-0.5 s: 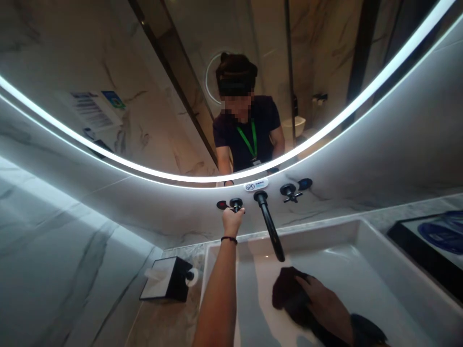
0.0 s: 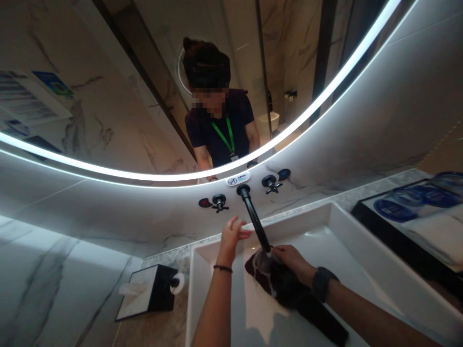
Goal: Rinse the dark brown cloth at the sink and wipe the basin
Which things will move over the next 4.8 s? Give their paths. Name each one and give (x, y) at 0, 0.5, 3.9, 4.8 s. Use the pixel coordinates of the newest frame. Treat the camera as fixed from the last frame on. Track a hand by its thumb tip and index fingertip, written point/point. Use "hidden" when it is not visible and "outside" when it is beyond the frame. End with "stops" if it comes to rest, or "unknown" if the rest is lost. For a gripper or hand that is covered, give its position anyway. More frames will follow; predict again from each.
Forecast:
dark brown cloth: (282, 282) (282, 287) (296, 271) (293, 271)
left hand: (242, 219)/(241, 218) (247, 258)/(253, 253) (293, 267)/(292, 259) (265, 261)/(268, 252)
right hand: (270, 250)/(268, 257) (285, 265)/(285, 261) (281, 266)/(277, 267) (321, 272)/(317, 269)

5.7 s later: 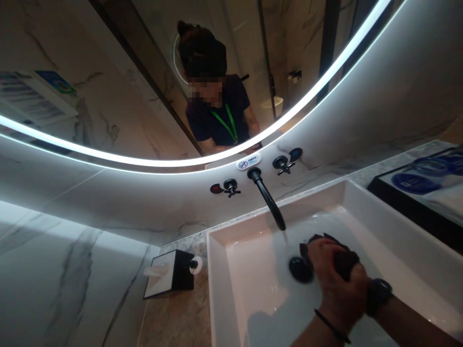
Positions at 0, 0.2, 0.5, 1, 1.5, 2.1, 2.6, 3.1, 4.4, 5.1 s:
dark brown cloth: (312, 254) (313, 256) (306, 238) (310, 243) (303, 251) (301, 241) (336, 241) (307, 253) (301, 255) (307, 248)

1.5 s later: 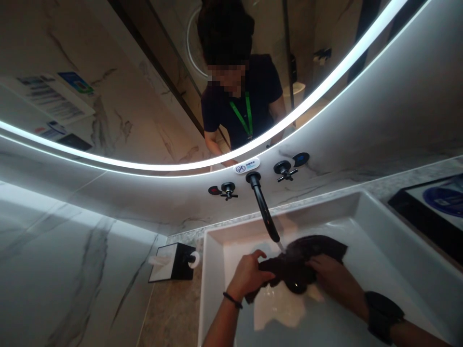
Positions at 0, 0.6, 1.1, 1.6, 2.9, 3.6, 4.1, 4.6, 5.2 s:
dark brown cloth: (298, 263) (298, 252) (333, 261) (301, 267) (293, 268) (302, 261) (312, 264) (306, 260) (301, 258)
left hand: (271, 275)/(267, 260) (271, 255)/(264, 243) (329, 280)/(337, 269) (280, 247)/(282, 243) (285, 246)/(292, 246) (278, 248)/(285, 241) (307, 280)/(313, 269) unknown
right hand: (321, 271)/(305, 264) (335, 247)/(330, 242) (325, 243)/(321, 252) (306, 257)/(306, 250) (294, 266)/(293, 259) (318, 272)/(313, 271) unknown

